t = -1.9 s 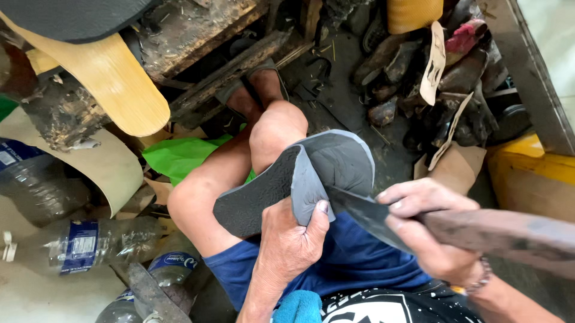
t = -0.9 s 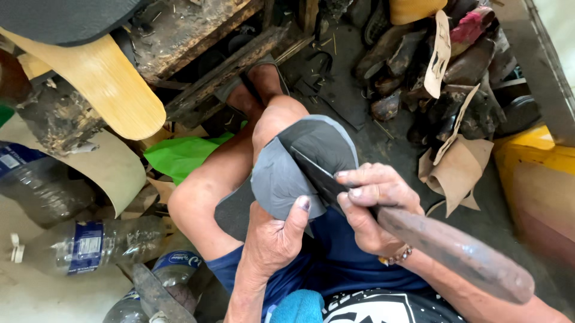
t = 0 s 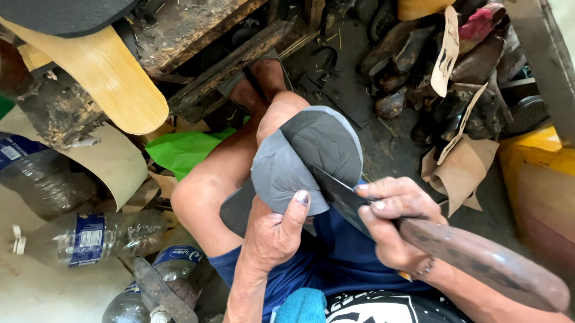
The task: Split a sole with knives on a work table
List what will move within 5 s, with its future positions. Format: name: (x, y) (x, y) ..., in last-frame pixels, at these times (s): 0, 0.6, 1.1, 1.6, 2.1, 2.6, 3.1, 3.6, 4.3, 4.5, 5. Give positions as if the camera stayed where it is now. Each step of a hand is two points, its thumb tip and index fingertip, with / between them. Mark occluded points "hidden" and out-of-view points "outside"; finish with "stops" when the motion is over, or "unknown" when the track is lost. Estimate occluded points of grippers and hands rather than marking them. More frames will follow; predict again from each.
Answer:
black and grey rubber sole: (292, 166) (298, 166) (287, 160) (297, 167) (302, 166) (293, 161) (277, 157) (291, 160) (295, 157) (308, 173) (323, 213)
wooden-handled knife: (409, 229) (430, 232) (401, 219) (418, 214) (428, 207) (412, 242) (372, 200) (421, 228) (406, 179) (442, 215) (470, 275)
left hand: (303, 194)/(311, 180) (302, 195)/(304, 173) (291, 187)/(298, 209) (330, 197)/(314, 211) (316, 200)/(304, 227) (307, 198)/(303, 211) (298, 196)/(298, 177) (303, 200)/(307, 187) (313, 200)/(303, 219) (332, 217)/(316, 225) (352, 275)/(339, 261)
right hand: (364, 205)/(376, 210) (382, 216)/(391, 215) (358, 202)/(367, 205) (372, 201)/(386, 198) (374, 202)/(384, 200) (368, 225)/(379, 229) (322, 183)/(336, 188) (374, 215)/(383, 214) (356, 174)/(366, 177) (395, 206)/(406, 198) (454, 300)/(455, 267)

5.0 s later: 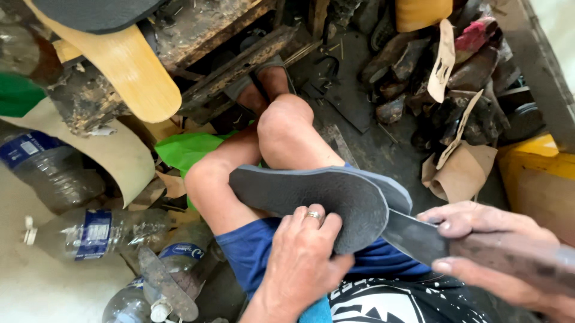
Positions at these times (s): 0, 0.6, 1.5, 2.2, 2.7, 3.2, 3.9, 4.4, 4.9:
black and grey rubber sole: (319, 195) (322, 195) (318, 197) (306, 196) (311, 197) (303, 188) (305, 196) (313, 193) (308, 187)
wooden-handled knife: (454, 247) (458, 247) (414, 238) (375, 218) (407, 243) (396, 230) (359, 197) (407, 225) (394, 236)
left hand: (345, 253)/(332, 237) (316, 205)/(315, 211) (332, 211)/(321, 234) (325, 223)/(319, 238) (316, 215)/(297, 236) (307, 212)/(288, 231) (313, 220)/(296, 233) (325, 205)/(310, 221) (316, 199)/(302, 214)
right hand: (439, 272)/(439, 239) (443, 275)/(453, 233) (461, 276)/(437, 233) (400, 259)/(392, 217) (443, 282)/(427, 232) (437, 270)/(421, 222) (383, 235)/(378, 191) (440, 266)/(428, 217) (432, 281)/(416, 230)

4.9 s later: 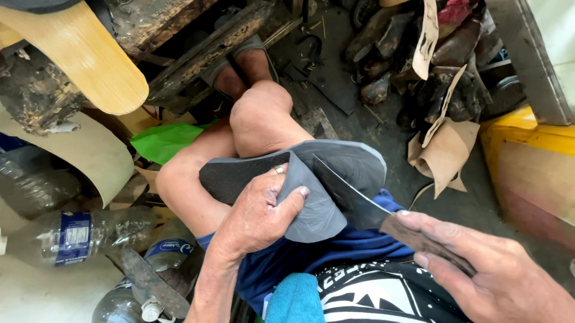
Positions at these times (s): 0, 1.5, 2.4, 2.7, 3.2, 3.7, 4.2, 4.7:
black and grey rubber sole: (296, 178) (291, 172) (298, 175) (303, 174) (299, 172) (288, 168) (297, 168) (288, 162)
wooden-handled knife: (388, 222) (377, 205) (375, 200) (381, 209) (385, 231) (347, 185) (386, 202) (368, 203)
left hand: (305, 190)/(291, 207) (290, 186)/(276, 202) (327, 207)/(313, 194) (316, 201)/(311, 186) (307, 199)/(306, 178) (297, 200)/(299, 202) (299, 196)/(301, 172) (294, 194)/(298, 171)
right hand: (427, 264)/(411, 214) (414, 240)/(397, 194) (408, 236)/(401, 191) (412, 248)/(409, 205) (419, 267)/(413, 222) (370, 228)/(372, 185) (421, 242)/(410, 188) (399, 242)/(390, 196)

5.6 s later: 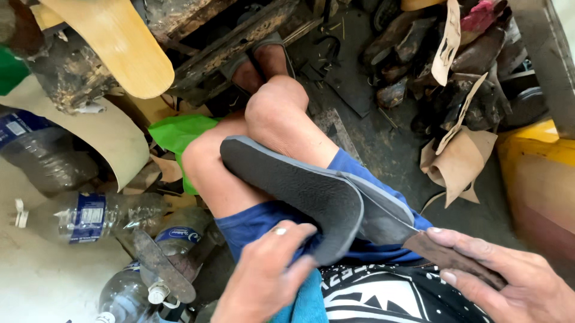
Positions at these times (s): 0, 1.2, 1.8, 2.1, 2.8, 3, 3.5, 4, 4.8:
black and grey rubber sole: (316, 193) (311, 187) (313, 189) (314, 187) (308, 186) (306, 184) (309, 182) (306, 176) (304, 174)
wooden-handled knife: (413, 240) (414, 244) (415, 248) (419, 246) (376, 205) (364, 198) (403, 237) (365, 195) (370, 198)
left hand: (314, 262)/(315, 237) (361, 192)/(316, 221) (336, 200)/(317, 226) (328, 202)/(317, 228) (322, 201)/(312, 225) (318, 201)/(308, 223) (319, 197)/(306, 220) (315, 194)/(301, 220) (306, 189)/(293, 215)
right hand: (447, 282)/(437, 231) (448, 282)/(435, 232) (450, 284)/(437, 238) (456, 284)/(445, 235) (406, 244)/(398, 197) (390, 232)/(385, 186) (438, 274)/(426, 227) (391, 237)/(388, 190) (393, 237)/(393, 194)

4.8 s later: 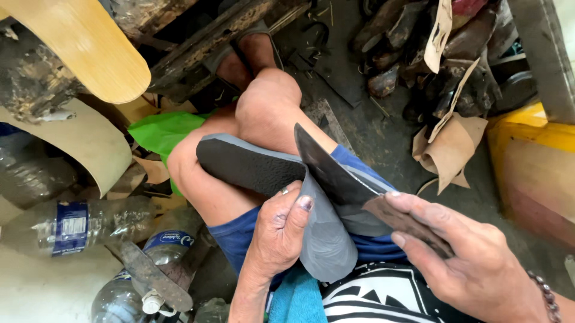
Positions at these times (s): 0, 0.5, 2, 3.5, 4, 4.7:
black and grey rubber sole: (301, 179) (311, 180) (319, 179) (330, 165) (326, 163) (330, 167)
wooden-handled knife: (373, 201) (409, 241) (394, 177) (408, 167) (419, 208) (408, 178)
left hand: (305, 197)/(292, 224) (310, 194)/(296, 222) (304, 216)/(304, 173) (338, 194)/(325, 164) (318, 196)/(302, 165) (326, 206)/(317, 178)
right hand: (399, 242)/(397, 197) (446, 281)/(434, 232) (430, 215)/(415, 159) (446, 215)/(440, 157) (454, 250)/(446, 197) (440, 222)/(436, 166)

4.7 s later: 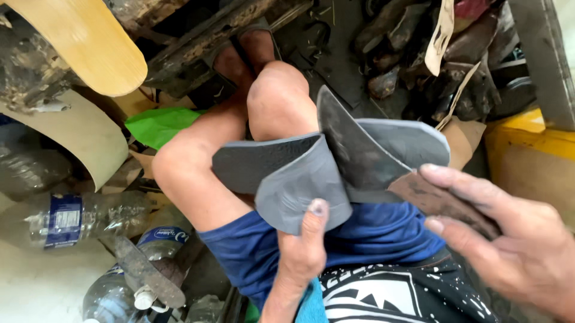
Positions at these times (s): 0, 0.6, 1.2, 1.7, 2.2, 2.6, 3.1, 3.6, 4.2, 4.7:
black and grey rubber sole: (325, 169) (326, 170) (313, 165) (314, 168) (306, 159) (314, 161) (309, 160) (307, 154) (309, 158) (315, 164)
wooden-handled knife: (402, 182) (427, 211) (386, 197) (408, 194) (380, 192) (381, 179) (404, 211) (377, 172) (386, 147) (394, 148)
left hand: (320, 207)/(312, 179) (343, 206)/(335, 200) (328, 207)/(331, 203) (322, 206)/(330, 191) (317, 204)/(322, 186) (323, 205)/(325, 185) (314, 201)/(318, 177) (320, 207)/(320, 187) (241, 185)/(250, 188) (250, 200)/(247, 184)
right hand: (432, 227)/(430, 171) (466, 249)/(452, 194) (413, 239)/(409, 189) (440, 238)/(432, 176) (412, 235)/(404, 185) (409, 225)/(407, 166) (435, 252)/(422, 200) (405, 209)/(398, 159) (415, 168)/(391, 130) (439, 171)/(412, 130)

